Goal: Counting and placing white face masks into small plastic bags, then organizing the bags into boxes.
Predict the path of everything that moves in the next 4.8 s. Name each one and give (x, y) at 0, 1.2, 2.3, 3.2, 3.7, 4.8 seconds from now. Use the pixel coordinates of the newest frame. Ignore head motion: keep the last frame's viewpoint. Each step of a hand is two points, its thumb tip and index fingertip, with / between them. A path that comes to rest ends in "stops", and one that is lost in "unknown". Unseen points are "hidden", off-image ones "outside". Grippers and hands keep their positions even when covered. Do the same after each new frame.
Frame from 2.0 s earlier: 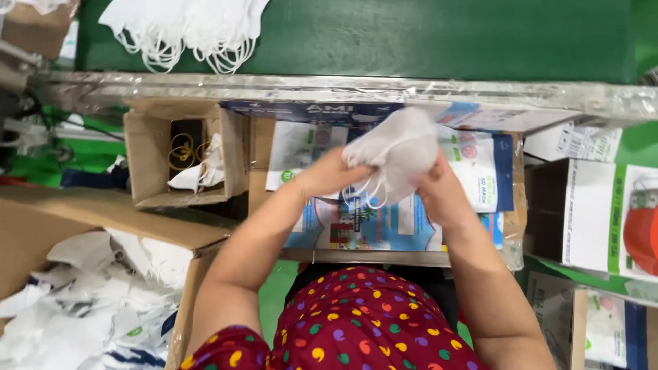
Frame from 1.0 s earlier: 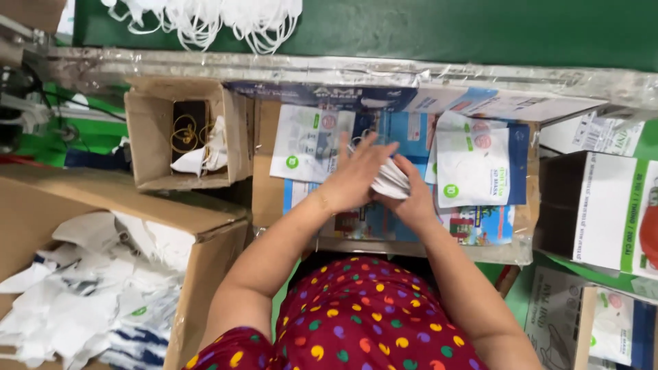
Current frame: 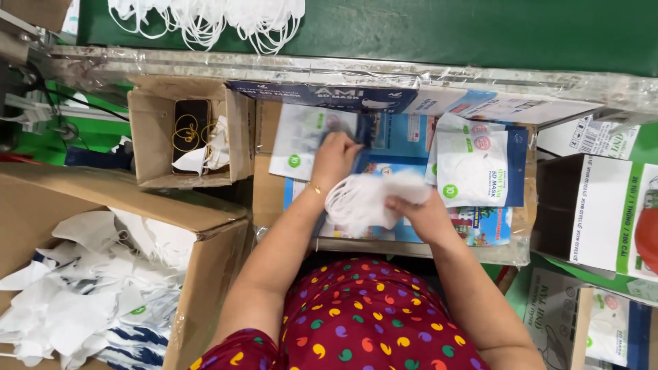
stack of white face masks: hidden (245, 36) (380, 101) (411, 229) (376, 198) hidden
white and navy mask bag: (311, 144) (368, 221) (473, 164) stops
white and navy mask bag: hidden (320, 163) (320, 163) (320, 163) (305, 157) (362, 220)
left hand: (356, 147)/(348, 146) (371, 190)/(370, 184) (355, 122)/(362, 108) (349, 168)/(354, 146) (348, 162)/(346, 155) (380, 188)/(381, 183)
right hand: (388, 203)/(389, 187) (384, 205)/(386, 172) (451, 186)/(462, 139) (428, 232)/(420, 201) (385, 213)/(380, 193) (379, 229)/(377, 219)

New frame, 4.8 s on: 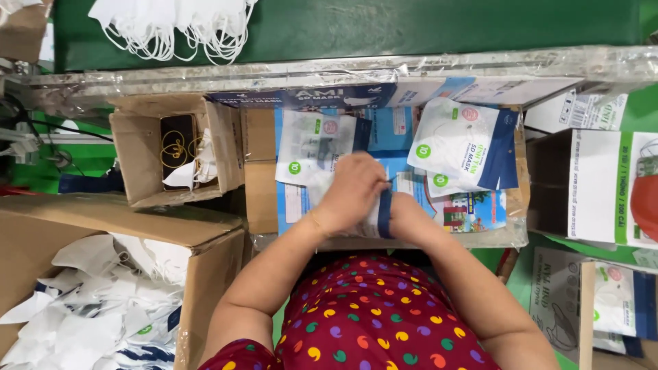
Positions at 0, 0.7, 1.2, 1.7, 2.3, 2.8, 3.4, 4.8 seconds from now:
stack of white face masks: (218, 23) (218, 23) outside (370, 182) (393, 244) (368, 218) (386, 194) hidden
white and navy mask bag: (357, 209) (403, 178) (456, 149) (448, 151) (448, 151) (448, 151) (448, 151) hidden
white and navy mask bag: (319, 147) (319, 147) (319, 147) (319, 147) (319, 147) (309, 159) (335, 187) (367, 183)
left hand: (375, 178)/(375, 173) (348, 129)/(343, 106) (264, 27)/outside (344, 207)/(321, 140) (339, 173)/(345, 152) (350, 164)/(343, 164) (361, 195)/(358, 192) (357, 189)/(326, 170)
right hand: (378, 220)/(375, 211) (442, 176)/(440, 178) (429, 176)/(455, 146) (396, 203)/(399, 188) (404, 238)/(397, 225) (394, 234)/(379, 219) (377, 215)/(375, 213) (390, 183)/(414, 155)

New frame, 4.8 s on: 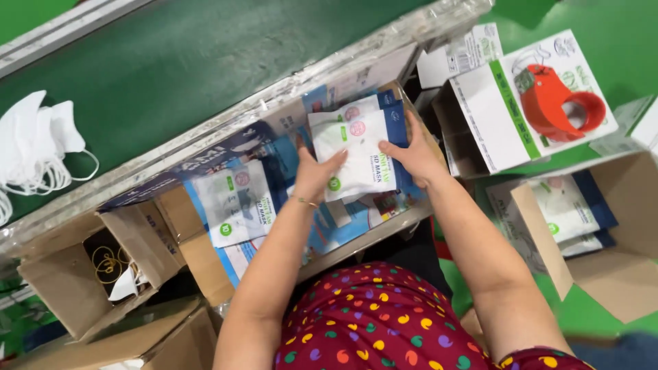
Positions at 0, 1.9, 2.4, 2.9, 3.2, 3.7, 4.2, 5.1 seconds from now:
stack of white face masks: (49, 139) outside (405, 129) (386, 164) (384, 152) (433, 173) (389, 160) (378, 163)
white and navy mask bag: (358, 147) hidden outside stops
white and navy mask bag: (234, 202) (234, 202) (234, 202) (234, 202) (234, 202) (234, 202) (306, 150) (357, 198)
left hand: (344, 151)/(309, 132) outside (379, 160)/(381, 109) (374, 176)/(382, 127) (374, 176)/(380, 126) (348, 149)/(346, 123) (336, 128)/(328, 133) (365, 150)/(361, 149)

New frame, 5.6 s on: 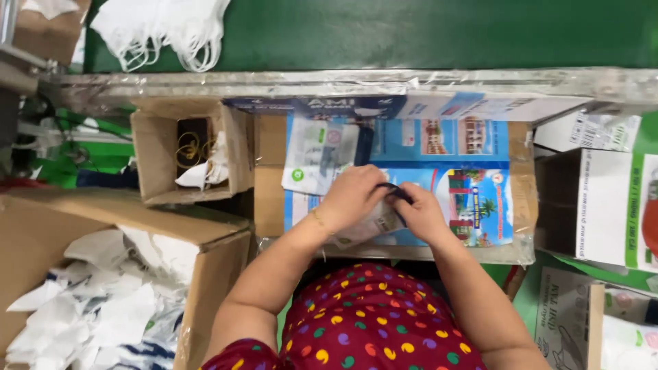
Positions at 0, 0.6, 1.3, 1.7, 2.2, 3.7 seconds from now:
stack of white face masks: (192, 26) outside (382, 159) (383, 176) (378, 185) hidden
white and navy mask bag: (367, 218) (447, 150) (458, 155) stops
white and navy mask bag: (324, 154) (324, 154) (324, 154) (324, 154) (310, 155) (360, 210)
left hand: (385, 188)/(381, 183) (209, 26)/outside (362, 181)/(353, 120) (360, 188)/(373, 148) (348, 164)/(346, 159) (389, 178)/(383, 173)
right hand: (390, 200)/(390, 199) (448, 177)/(473, 150) (392, 181)/(400, 154) (380, 189)/(383, 169) (396, 199)/(394, 183) (395, 184)/(395, 177)

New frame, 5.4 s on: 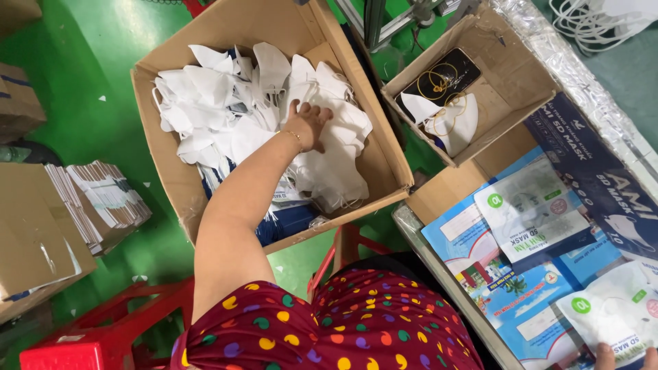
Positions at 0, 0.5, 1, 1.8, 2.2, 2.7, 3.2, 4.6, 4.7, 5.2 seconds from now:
stack of white face masks: (314, 103) (321, 104) (298, 71) (540, 284) (534, 306) (575, 331) (528, 325) outside outside outside
left hand: (324, 155)/(329, 116) (332, 137)/(327, 131) (284, 58)/(278, 69) (525, 285)/(542, 265) (517, 299)/(530, 287) (524, 338)/(569, 312) (492, 317)/(558, 312) (540, 312)/(563, 306) (557, 333)/(578, 340) (528, 338)/(522, 345)

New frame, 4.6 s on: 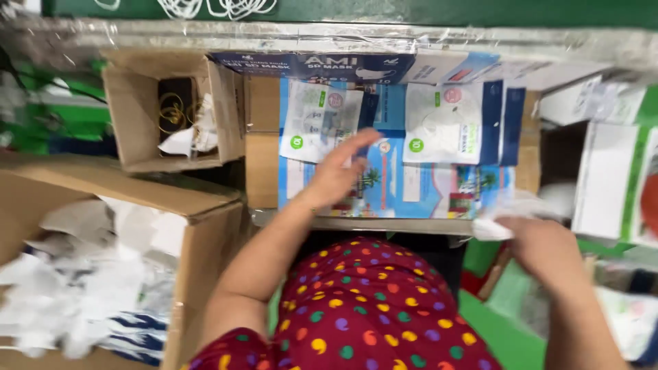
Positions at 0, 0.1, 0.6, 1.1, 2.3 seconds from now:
stack of white face masks: (511, 216) (447, 252) (467, 158) (384, 178) (366, 169)
white and navy mask bag: (324, 121) (324, 121) (324, 121) (324, 121) (334, 166)
left hand: (364, 161)/(374, 139) (382, 165)/(402, 150) (384, 182)/(391, 186) (241, 166)/(237, 137) (347, 145)/(342, 130)
right hand: (482, 248)/(465, 223) (475, 238)/(463, 219) (479, 154)/(480, 135) (396, 195)/(392, 174) (358, 184)/(358, 170)

